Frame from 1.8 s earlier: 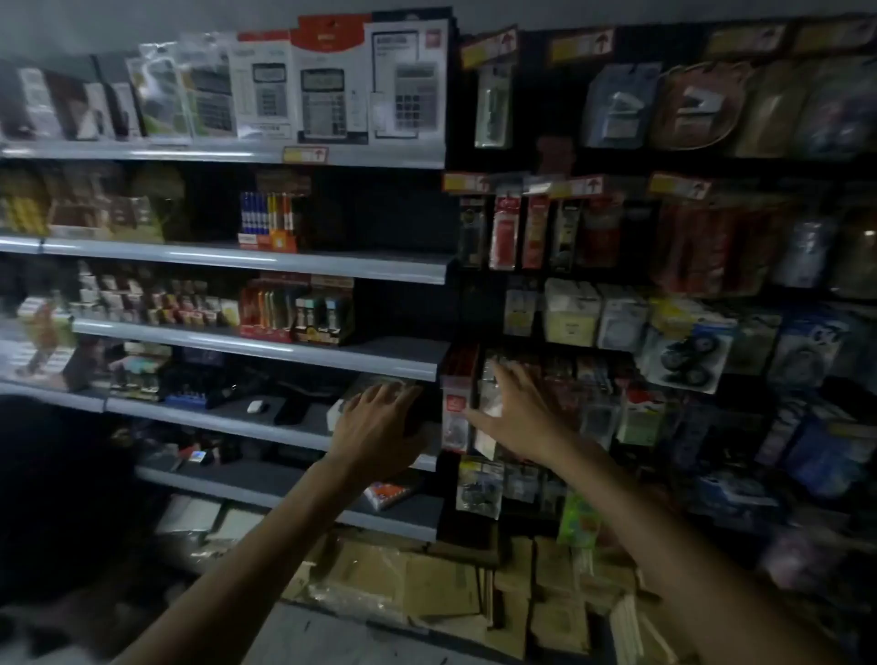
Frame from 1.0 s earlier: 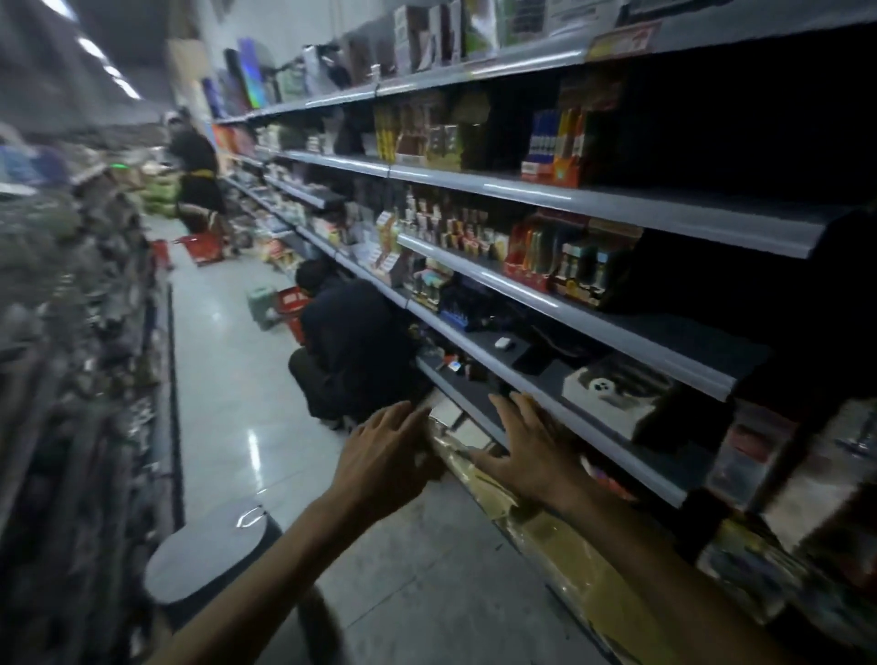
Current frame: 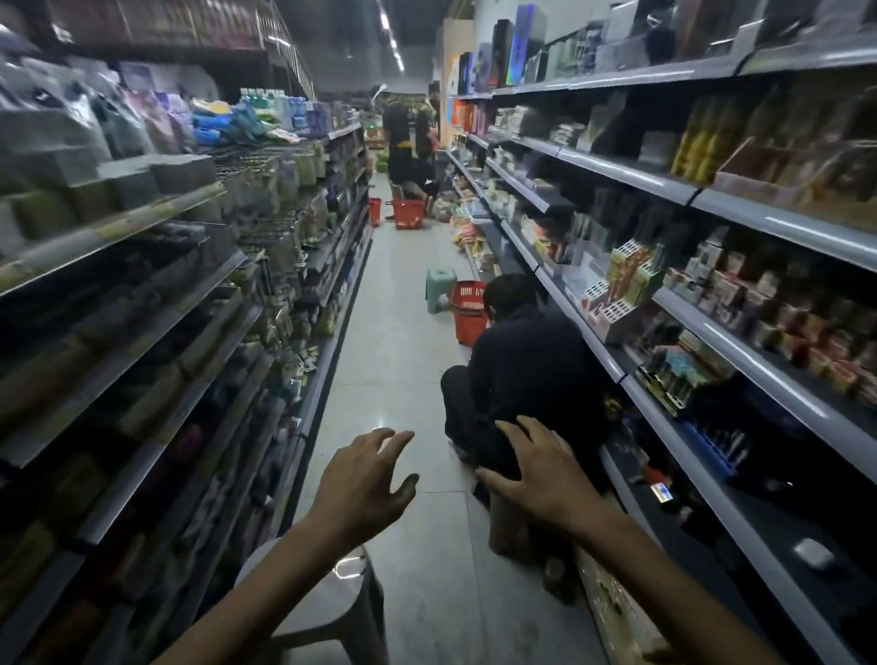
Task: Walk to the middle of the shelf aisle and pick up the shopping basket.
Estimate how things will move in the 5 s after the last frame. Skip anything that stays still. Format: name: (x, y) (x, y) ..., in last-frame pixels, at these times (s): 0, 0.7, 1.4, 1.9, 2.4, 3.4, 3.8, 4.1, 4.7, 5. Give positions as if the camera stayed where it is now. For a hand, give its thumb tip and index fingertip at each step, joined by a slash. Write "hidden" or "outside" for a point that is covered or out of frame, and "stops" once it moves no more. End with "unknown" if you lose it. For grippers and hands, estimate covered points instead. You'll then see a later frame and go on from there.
left hand: (416, 476)/(409, 428) (410, 347)/(400, 329) (354, 312)/(350, 303) (370, 266)/(366, 262) (372, 235)/(368, 233) (393, 203)/(392, 201) (393, 193)/(391, 192) (387, 188)/(385, 187) (385, 177)/(383, 176) (389, 175)/(387, 174)
right hand: (478, 467)/(498, 417) (442, 336)/(452, 320) (396, 305)/(407, 300) (399, 270)/(410, 270) (399, 236)/(407, 237) (410, 201)/(417, 205) (408, 194)/(414, 196) (402, 189)/(407, 191) (401, 181)/(405, 182) (404, 174)/(409, 174)

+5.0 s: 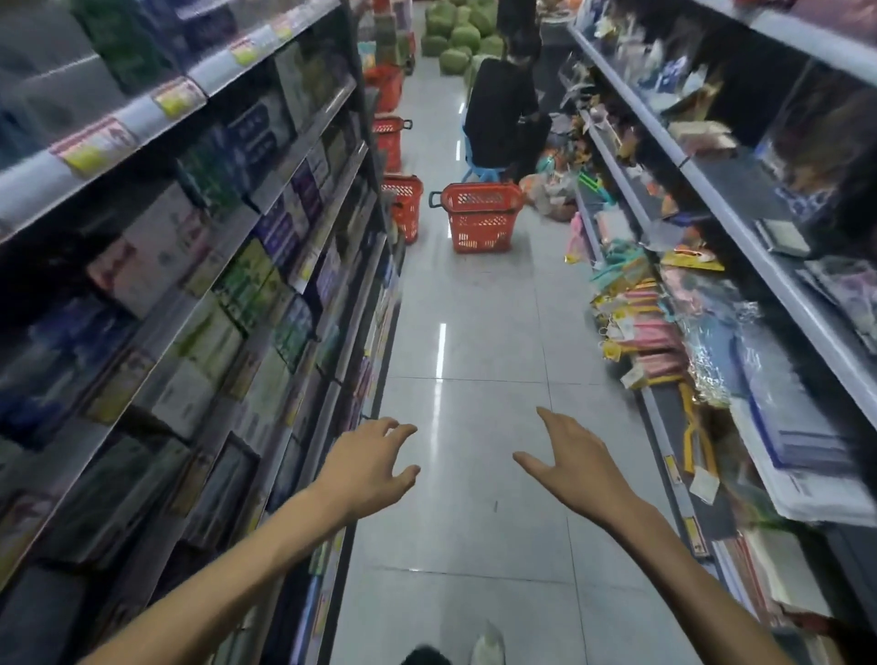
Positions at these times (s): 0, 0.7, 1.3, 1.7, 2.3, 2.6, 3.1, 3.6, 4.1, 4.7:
red shopping basket: (481, 217) (481, 217) (481, 217) (481, 217) (481, 217) (481, 217) (481, 217) (487, 218) (486, 204) (481, 160)
left hand: (419, 462)/(413, 418) (429, 247)/(424, 232) (456, 174)/(457, 167) (467, 135)/(455, 140) (470, 121)/(468, 115) (467, 136)/(463, 136) (458, 184)/(453, 185) (448, 209)/(440, 194) (446, 183)/(437, 176) (444, 142)/(428, 134)
right hand: (518, 450)/(542, 405) (487, 242)/(503, 225) (502, 184)/(514, 177) (500, 139)/(511, 143) (494, 123)/(497, 104) (503, 139)/(506, 133) (512, 179)/(517, 178) (513, 203)/(524, 194) (515, 185)/(522, 182) (512, 126)/(516, 125)

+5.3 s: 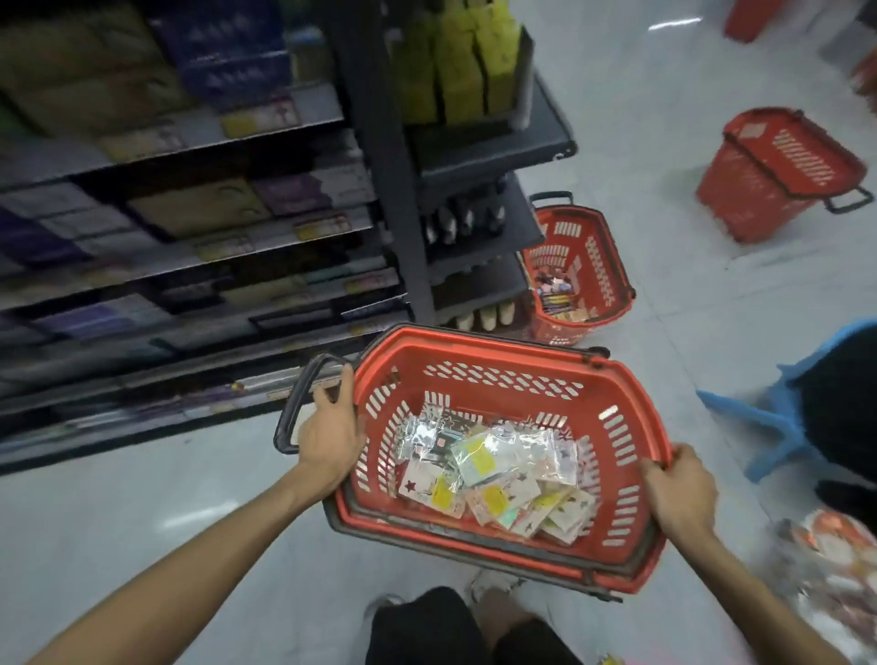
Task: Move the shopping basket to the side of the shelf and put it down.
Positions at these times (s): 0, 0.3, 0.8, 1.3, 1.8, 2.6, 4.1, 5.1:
red shopping basket: (496, 459) (328, 477) (24, 563) outside outside outside outside outside
left hand: (364, 410)/(346, 362) (162, 500)/(120, 454) outside outside outside outside outside outside
right hand: (636, 457)/(652, 460) (435, 433)/(456, 388) (101, 450)/(89, 395) outside outside outside outside outside

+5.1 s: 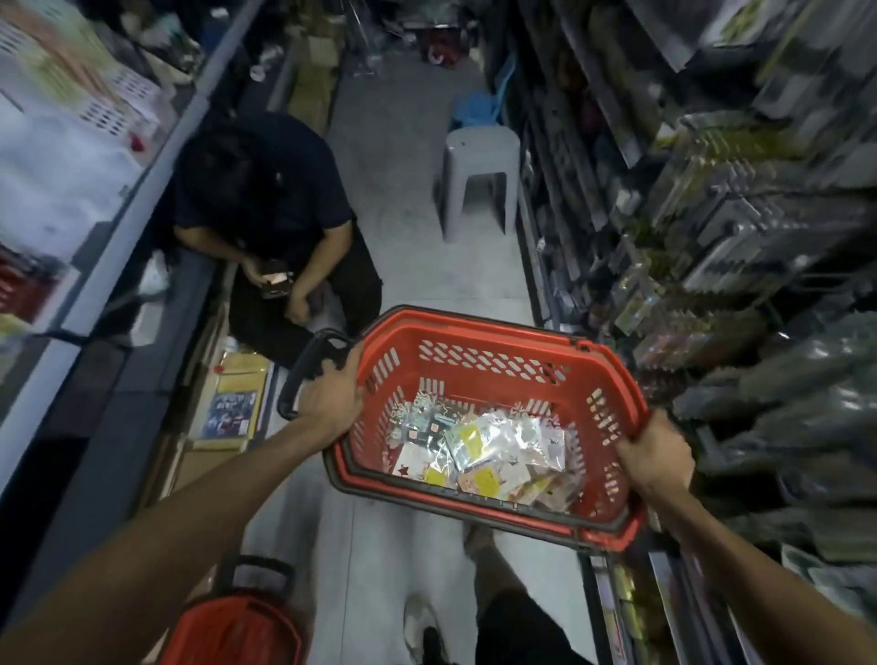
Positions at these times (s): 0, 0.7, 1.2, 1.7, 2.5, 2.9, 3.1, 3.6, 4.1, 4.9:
red shopping basket: (486, 431) (499, 246) (487, 174) (507, 137) (487, 102) (470, 92) (465, 81) (440, 52) (422, 40) (472, 52)
left hand: (361, 384)/(357, 339) (418, 211)/(418, 177) (429, 136)/(436, 112) (466, 97)/(479, 74) (498, 72)/(524, 59) (502, 65)/(526, 58) (508, 62)/(530, 58) (499, 40)/(517, 35) (481, 32)/(497, 29) (531, 45)/(543, 45)
right hand: (609, 432)/(645, 433) (586, 255)/(607, 270) (565, 198)/(573, 210) (568, 169)/(578, 180) (492, 143)/(493, 149) (457, 123)/(451, 134) (438, 103)/(428, 109) (391, 67)/(378, 72) (378, 53)/(367, 60) (426, 62)/(417, 67)

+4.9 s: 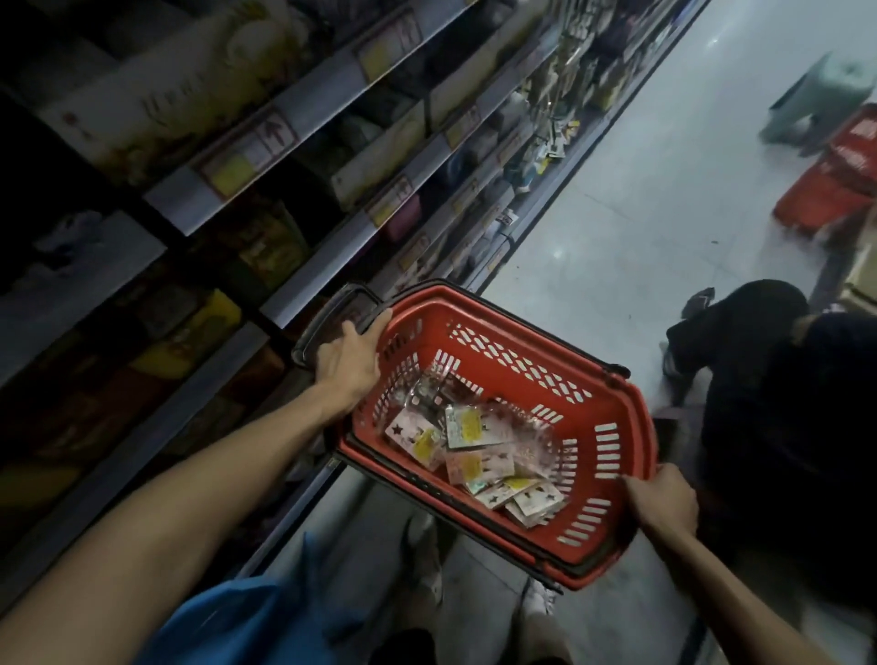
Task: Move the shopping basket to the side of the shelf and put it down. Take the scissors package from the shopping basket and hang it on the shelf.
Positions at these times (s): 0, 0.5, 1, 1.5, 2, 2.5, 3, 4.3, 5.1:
red shopping basket: (493, 435) (482, 413) (483, 412) (488, 415) (486, 412) (444, 381) (442, 378) (437, 367) (437, 367)
pink scissors package: (480, 465) (480, 465) (480, 465) (480, 465) (480, 465) (480, 465) (480, 465) (439, 428) (419, 388)
left hand: (375, 350)/(384, 305) (354, 338)/(365, 289) (364, 384)/(355, 330) (434, 486)/(383, 463) (492, 499)/(412, 502) (421, 449)/(336, 440) (417, 450)/(353, 450) (404, 417)/(406, 405) (414, 386)/(409, 370)
right hand: (617, 477)/(635, 485) (606, 453)/(624, 455) (597, 445)/(624, 445) (613, 432)/(626, 448) (594, 454)/(586, 445) (533, 446)/(525, 436) (538, 420)/(543, 410) (455, 407)/(448, 411) (442, 377)/(428, 371)

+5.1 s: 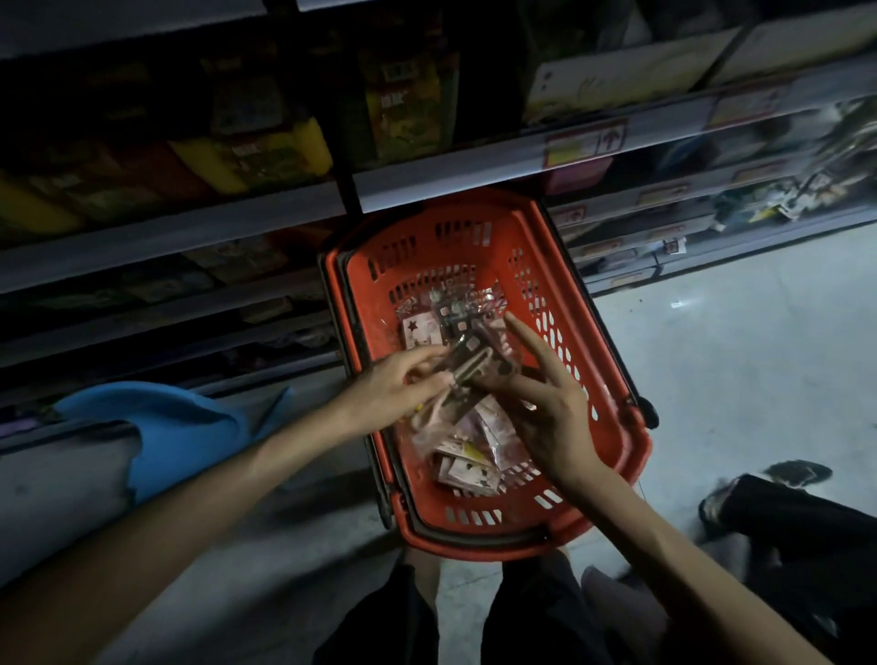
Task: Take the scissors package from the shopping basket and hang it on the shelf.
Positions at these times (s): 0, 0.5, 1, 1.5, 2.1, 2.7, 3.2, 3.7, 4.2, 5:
pink scissors package: (455, 384) (433, 326) (437, 325) (449, 332) (635, 311) hidden hidden hidden hidden hidden
mint green scissors package: (470, 369) (470, 369) (461, 366) (528, 370) (860, 318) hidden hidden hidden hidden hidden
left hand: (452, 376)/(459, 354) (429, 352)/(413, 354) (429, 352)/(414, 354) (438, 358)/(423, 349) (591, 333)/(593, 282) unknown
right hand: (489, 393)/(478, 375) (511, 374)/(498, 335) (466, 403)/(474, 368) (545, 370)/(530, 369) outside unknown

